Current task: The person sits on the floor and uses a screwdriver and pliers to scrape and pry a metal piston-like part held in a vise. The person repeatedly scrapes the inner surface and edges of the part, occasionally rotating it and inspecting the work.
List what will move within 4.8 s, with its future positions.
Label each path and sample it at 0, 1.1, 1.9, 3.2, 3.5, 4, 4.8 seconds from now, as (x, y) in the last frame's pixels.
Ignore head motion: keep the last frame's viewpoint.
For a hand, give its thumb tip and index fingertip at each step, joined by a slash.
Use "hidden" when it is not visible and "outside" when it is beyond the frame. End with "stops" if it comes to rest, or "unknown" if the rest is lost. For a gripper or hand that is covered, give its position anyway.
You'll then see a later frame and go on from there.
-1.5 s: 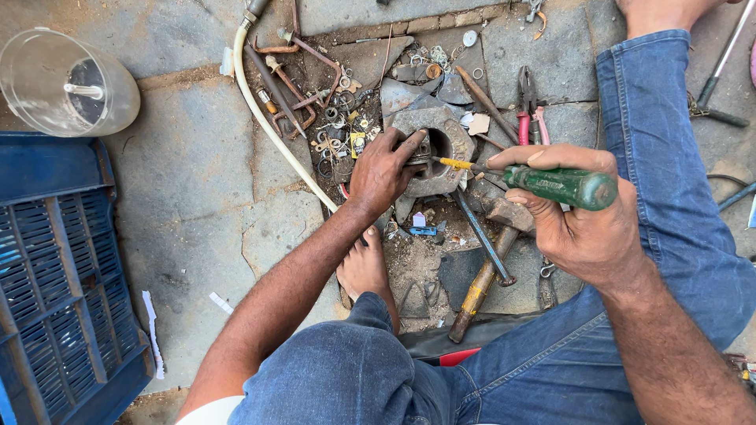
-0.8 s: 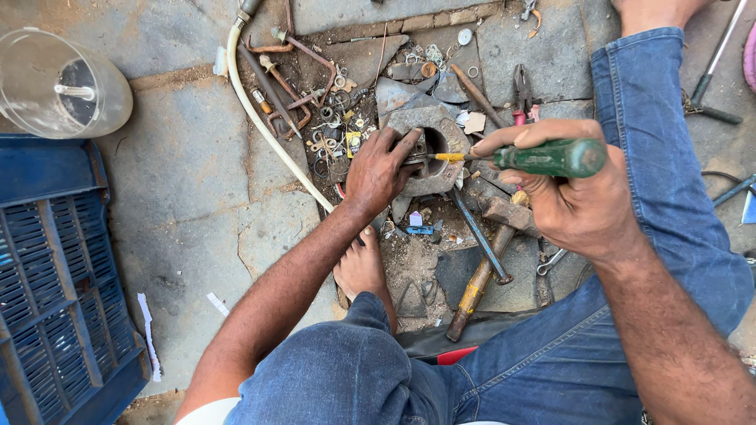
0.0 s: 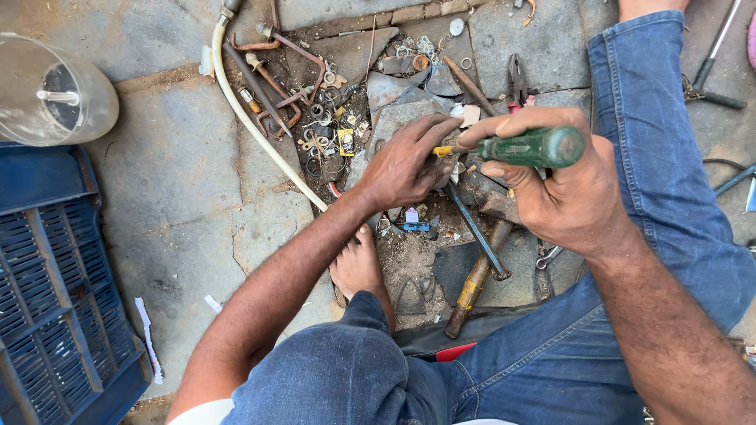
green-handled screwdriver: (508, 149) (484, 122) (506, 118) (491, 117) (499, 122) (502, 127) (431, 90)
pliers with red and pink handles: (519, 90) (519, 90) (519, 90) (519, 90) (521, 119) (627, 91) (645, 139)
left hand: (447, 169)/(454, 117) (436, 161)/(445, 158) (440, 159)/(450, 149) (442, 157)/(447, 152) (443, 156)/(447, 152) (447, 163)/(448, 161) (429, 157)/(437, 161)
right hand: (488, 154)/(505, 126) (511, 142)/(540, 82) (525, 132)/(550, 101) (527, 208)/(548, 201) (500, 151)/(539, 125) (590, 133)/(594, 106) (595, 176)/(617, 161)

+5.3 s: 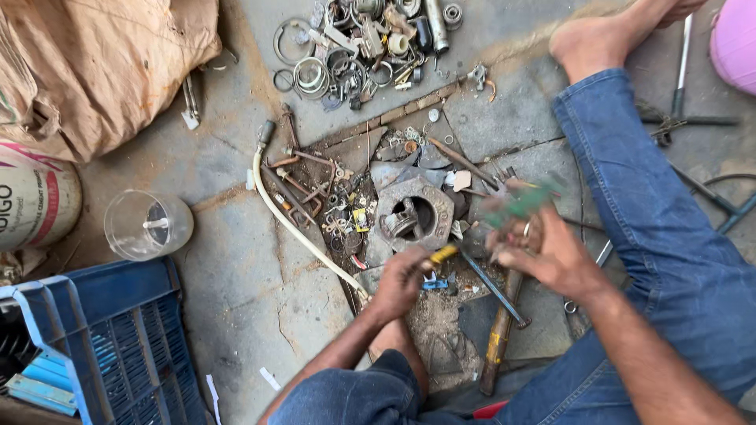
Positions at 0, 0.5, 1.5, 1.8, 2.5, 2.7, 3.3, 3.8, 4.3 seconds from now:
green-handled screwdriver: (496, 217) (534, 238) (491, 228) (480, 217) (412, 216) (410, 216) (365, 226) (354, 216) (340, 233)
left hand: (427, 262)/(434, 265) (401, 241)/(393, 206) (403, 231)/(401, 210) (404, 232)/(403, 210) (403, 234)/(408, 208) (404, 233)/(408, 208) (405, 237)/(400, 218) (405, 237)/(408, 227) (403, 238)/(406, 223)
right hand: (504, 252)/(510, 204) (523, 248)/(533, 229) (483, 239)/(488, 216) (474, 229)/(476, 204) (419, 221)/(396, 214) (419, 220)/(394, 212) (389, 229)/(375, 213) (386, 224)/(355, 207) (383, 228)/(355, 213)

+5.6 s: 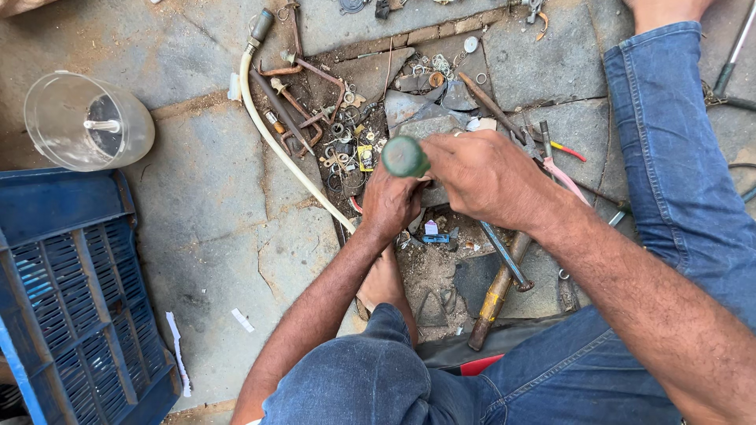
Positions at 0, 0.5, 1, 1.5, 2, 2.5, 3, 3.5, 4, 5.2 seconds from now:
green-handled screwdriver: (405, 159) (418, 160) (409, 166) (396, 167) (404, 173) (411, 181) (416, 178) (431, 187) (444, 183) (292, 158)
pliers with red and pink handles: (540, 158) (540, 158) (540, 158) (540, 158) (540, 158) (540, 158) (536, 169) (614, 148) hidden (552, 218)
left hand: (413, 185)/(429, 165) (414, 190)/(429, 173) (418, 191)/(427, 163) (433, 221)/(408, 121) (461, 178)/(432, 162) (481, 191)/(449, 176) (490, 149)/(435, 185) (507, 168)/(447, 188) (478, 169)/(494, 155) (328, 159)/(307, 154)
right hand: (442, 171)/(415, 149) (449, 173)/(426, 155) (442, 175)/(414, 151) (438, 182)/(414, 153) (507, 148)/(531, 117) (513, 205)/(558, 164) (527, 198)/(558, 178) (579, 170)/(609, 129) (555, 254)/(576, 172) (546, 217)/(574, 199)

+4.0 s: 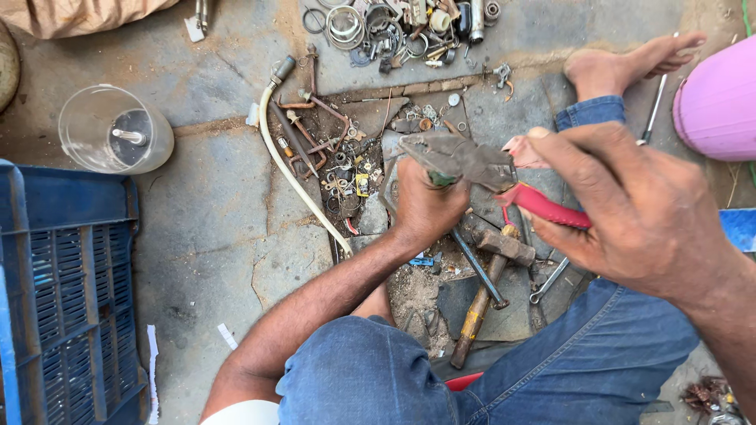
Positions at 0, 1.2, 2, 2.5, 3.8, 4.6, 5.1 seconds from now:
green-handled screwdriver: (439, 179) (309, 162) (357, 172) (504, 201) (615, 310) (588, 272) (579, 262)
pliers with red and pink handles: (514, 189) (524, 217) (522, 215) (626, 362) stops
metal piston: hidden (365, 189) (378, 175) (551, 233) (712, 338) (661, 296) (646, 282)
left hand: (466, 169)/(479, 156) (339, 165)/(322, 159) (392, 204)/(380, 168) (529, 291)/(560, 195) (711, 409)/(682, 298) (695, 325)/(633, 257) (678, 308)/(621, 265)
right hand: (528, 211)/(539, 133) (517, 234)/(539, 221) (499, 244)/(525, 224) (523, 213)/(550, 181) (645, 352)/outside (631, 351)/(727, 265) (616, 319)/(697, 254)

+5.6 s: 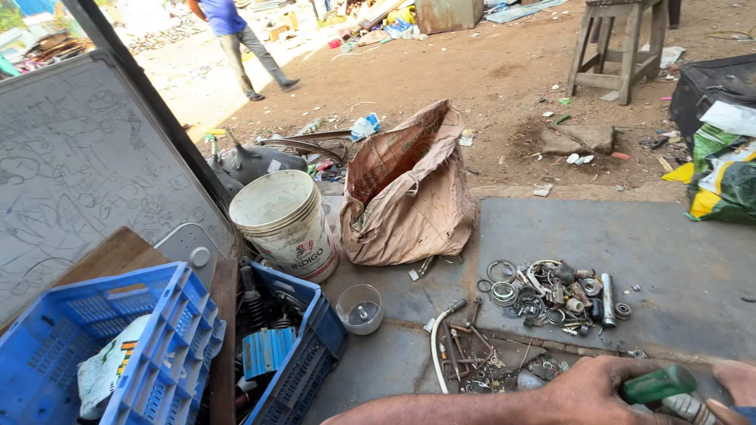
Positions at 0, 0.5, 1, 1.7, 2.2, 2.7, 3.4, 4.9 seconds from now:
green-handled screwdriver: (644, 390) (642, 387) (639, 391) (643, 392) (648, 402) (626, 384) (650, 409) (635, 400)
metal piston: (691, 408) (686, 408) (691, 417) (686, 420) outside (697, 418) outside outside
left hand: outside/(665, 394) outside/(657, 389) outside/(695, 391) outside/(690, 390) outside/(703, 397) outside/(680, 401) outside/(696, 375) outside/(691, 396)
right hand: (674, 380)/(693, 334) (665, 375)/(699, 335) outside/(737, 402) outside/(722, 411) outside/(709, 416) outside/(725, 413) outside/(733, 408) outside/(722, 402)

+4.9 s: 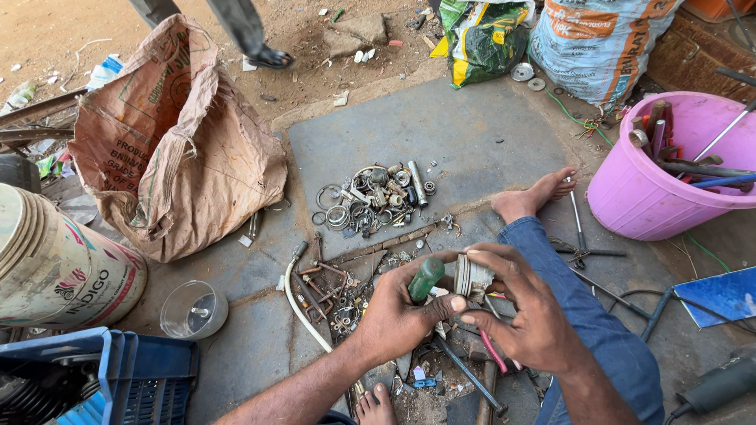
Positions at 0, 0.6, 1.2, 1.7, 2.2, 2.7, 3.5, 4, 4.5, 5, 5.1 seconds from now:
green-handled screwdriver: (422, 286) (410, 278) (417, 282) (413, 277) (405, 273) (412, 279) (412, 279) (411, 279) (405, 282) (378, 282) (370, 283)
metal piston: (472, 277) (472, 279) (469, 288) (452, 276) (457, 262) (457, 275) (453, 274) (452, 273) (447, 273) (403, 235) (395, 233)
left hand: (465, 307)/(457, 259) (458, 295)/(443, 260) (461, 317)/(452, 274) (441, 305)/(444, 260) (440, 282)/(435, 255) (464, 303)/(450, 254) (457, 292)/(446, 256) (453, 286)/(447, 276) (438, 272)/(444, 261) (382, 245)/(390, 232) (372, 243)/(375, 238)
right hand: (464, 318)/(472, 255) (459, 308)/(469, 252) (456, 315)/(469, 260) (464, 316)/(472, 260) (439, 286)/(471, 234) (448, 295)/(477, 251) (456, 292)/(477, 255) (456, 292)/(475, 256) (453, 295)/(475, 255) (459, 356)/(445, 348) (462, 363)/(451, 355)

